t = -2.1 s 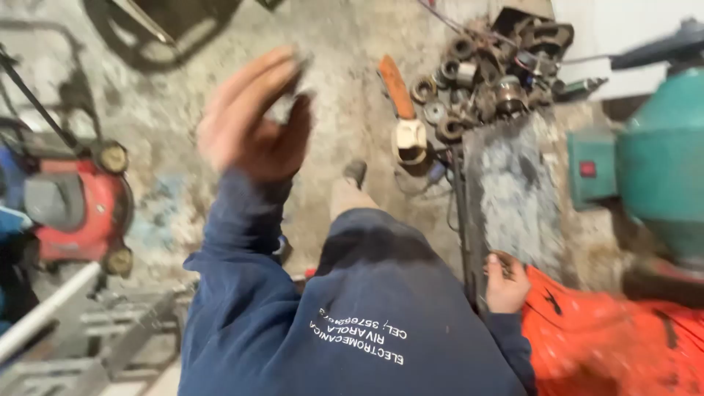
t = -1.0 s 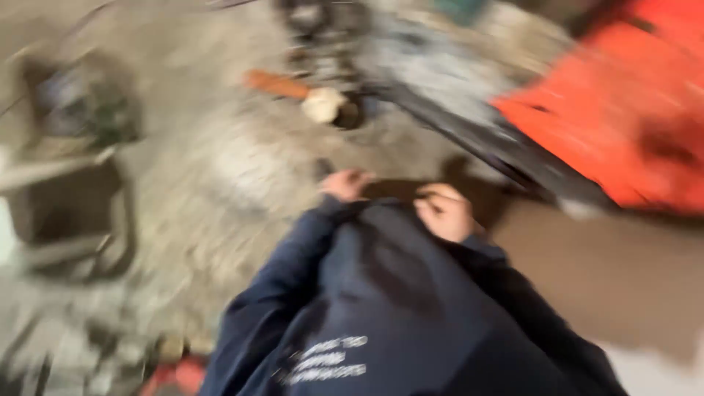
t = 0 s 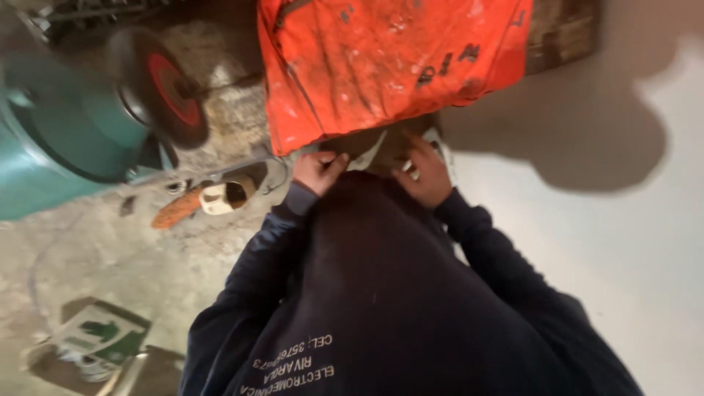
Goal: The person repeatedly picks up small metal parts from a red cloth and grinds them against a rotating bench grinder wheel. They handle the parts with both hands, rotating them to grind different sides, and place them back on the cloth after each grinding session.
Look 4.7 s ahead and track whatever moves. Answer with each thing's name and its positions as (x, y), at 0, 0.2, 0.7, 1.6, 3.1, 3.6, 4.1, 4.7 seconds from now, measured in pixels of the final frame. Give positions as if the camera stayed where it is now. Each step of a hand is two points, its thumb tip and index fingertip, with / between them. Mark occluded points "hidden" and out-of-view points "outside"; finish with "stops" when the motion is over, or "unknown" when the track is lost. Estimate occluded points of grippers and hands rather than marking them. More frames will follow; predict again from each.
left hand: (344, 158)/(334, 168) (370, 162)/(358, 173) (429, 171)/(430, 162) (445, 173)/(458, 144) (337, 135)/(323, 112) (355, 143)/(344, 136) (345, 145)/(339, 134) (328, 97)/(329, 87)
right hand: (397, 173)/(398, 160) (416, 151)/(419, 135) (479, 146)/(482, 131) (505, 155)/(513, 139) (433, 116)/(431, 110) (348, 58)/(354, 53) unknown

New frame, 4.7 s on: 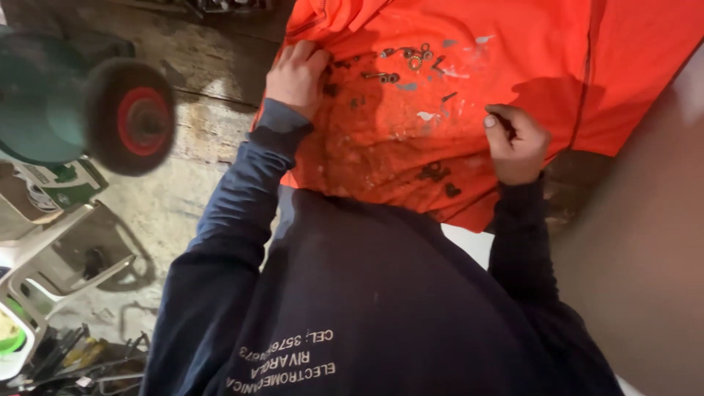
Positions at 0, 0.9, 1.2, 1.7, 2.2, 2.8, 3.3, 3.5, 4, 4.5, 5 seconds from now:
large rusty hex bolt: (331, 72) (331, 72) (331, 72) (331, 72) (331, 72) (331, 72) (331, 72) (331, 72) (331, 72) (331, 72) (405, 74)
tiny dark metal fastener: hidden hidden (440, 132) (464, 171) (460, 179) hidden hidden hidden hidden hidden hidden
left hand: (321, 69)/(325, 58) (352, 67)/(355, 58) (425, 127)/(427, 114) (458, 174)/(454, 159) (454, 190)/(457, 170) (266, 301)/(251, 303) (121, 310)/(124, 316) (202, 243)/(200, 245) (368, 169)/(364, 154) (364, 169)/(360, 156) (369, 157)/(367, 144)
right hand: (488, 117)/(490, 107) (469, 119)/(472, 107) (490, 133)/(491, 121) (464, 172)/(477, 163) (475, 173)/(469, 162) (411, 147)/(408, 146) (379, 160)/(378, 152) (390, 145)/(390, 139) (412, 125)/(414, 119) (429, 87)/(433, 79) (408, 94)/(415, 79)

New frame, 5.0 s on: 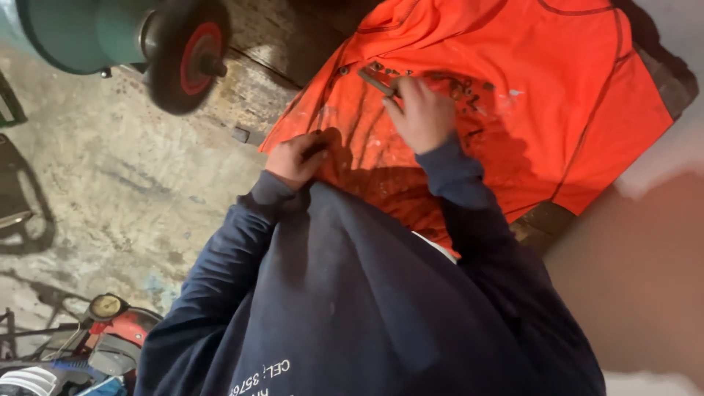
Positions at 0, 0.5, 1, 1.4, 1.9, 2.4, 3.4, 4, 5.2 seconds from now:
large rusty hex bolt: (377, 82) (338, 145) (322, 164) (340, 162) (428, 114) (429, 114) hidden (513, 106) (513, 106)
left hand: (324, 155)/(324, 140) (325, 160)/(325, 148) (310, 174)/(317, 156) (314, 172)/(320, 182) (348, 162)/(343, 154) (331, 157)/(325, 136) (325, 164)/(321, 142) (322, 155)/(323, 147) (320, 163)/(318, 154)
right hand: (384, 101)/(396, 89) (370, 142)/(374, 126) (364, 165)/(374, 137) (364, 175)/(368, 152) (441, 117)/(444, 110) (444, 111)/(454, 111) unknown

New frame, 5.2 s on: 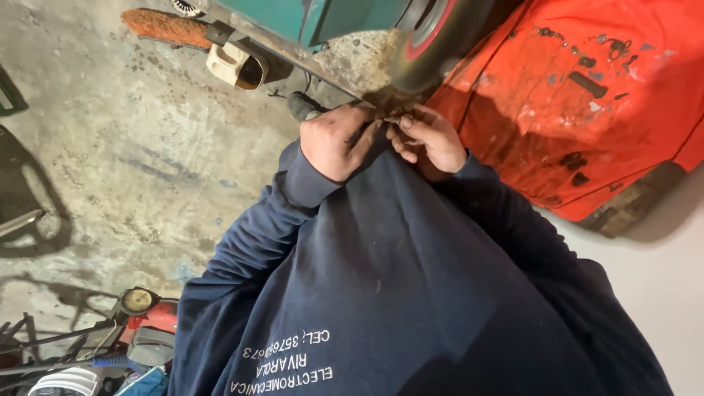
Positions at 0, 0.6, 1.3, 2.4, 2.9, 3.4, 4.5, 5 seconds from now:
small thin screw: (389, 119) (383, 109) (390, 109) (377, 104) (375, 103) (379, 107) (374, 106) (371, 106)
left hand: (376, 126)/(374, 116) (369, 113)/(369, 110) (373, 110)/(379, 116) (358, 102)/(367, 107) (360, 106)/(370, 101) (362, 113)/(374, 107) (359, 107)/(363, 107) (356, 108)/(361, 111)
right hand: (407, 118)/(394, 115) (401, 109)/(393, 116) (404, 104)/(399, 108) (394, 103)/(390, 109) (395, 101)/(389, 107) (400, 101)/(396, 105) (392, 108)/(385, 111) (389, 105)/(386, 110)

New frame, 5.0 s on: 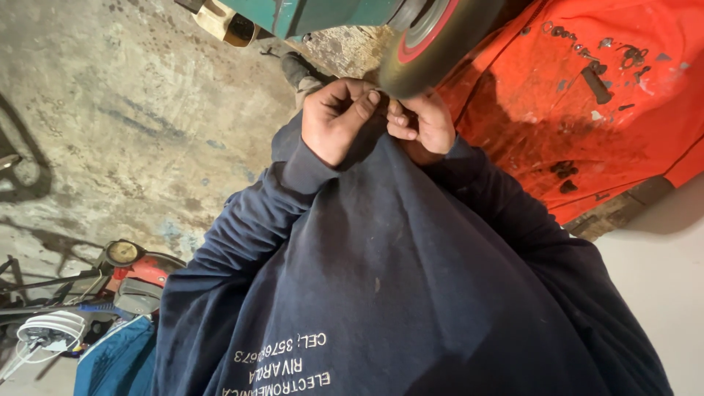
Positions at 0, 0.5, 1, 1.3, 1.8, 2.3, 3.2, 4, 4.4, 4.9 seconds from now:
right hand: (404, 93)/(400, 98) (410, 91)/(402, 92) (406, 91)/(403, 94) (404, 90)/(394, 97) (407, 92)/(401, 98) (412, 89)/(405, 97) (408, 98)/(400, 100) (412, 96)/(414, 97) (412, 96)/(410, 101) (416, 91)/(408, 94)

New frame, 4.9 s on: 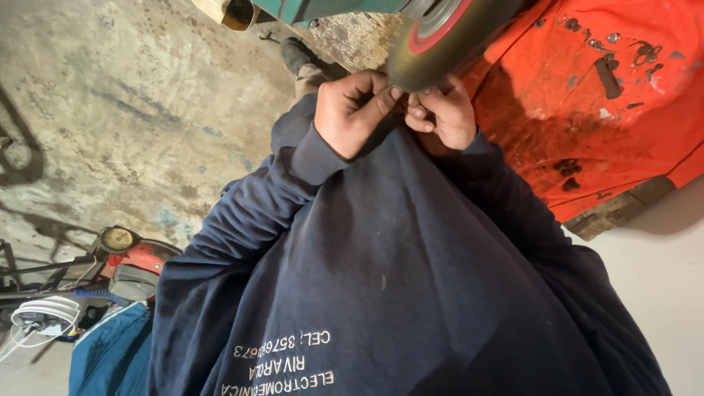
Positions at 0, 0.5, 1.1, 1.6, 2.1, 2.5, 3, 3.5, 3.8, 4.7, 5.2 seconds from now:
small thin screw: (408, 92) (402, 90) (400, 89) (405, 93) (403, 90) (396, 88) (397, 86) (398, 93) (404, 92) (405, 94) (425, 97)
left hand: (394, 90)/(396, 94) (389, 90)/(385, 104) (389, 92)/(389, 89) (397, 88)/(392, 99) (390, 87)/(389, 93) (388, 92)/(388, 81) (391, 84)/(393, 80) (392, 96)/(397, 88) (394, 92)/(401, 91) (393, 92)/(394, 102) (371, 145)/(386, 147)
right hand: (427, 86)/(419, 88) (416, 85)/(412, 93) (419, 93)/(415, 99) (424, 87)/(414, 92) (417, 87)/(413, 96) (405, 90)/(402, 98) (404, 91)/(399, 96) (405, 96)/(399, 102) (410, 88)/(409, 89) (417, 80)/(417, 86) (437, 95)/(433, 100)

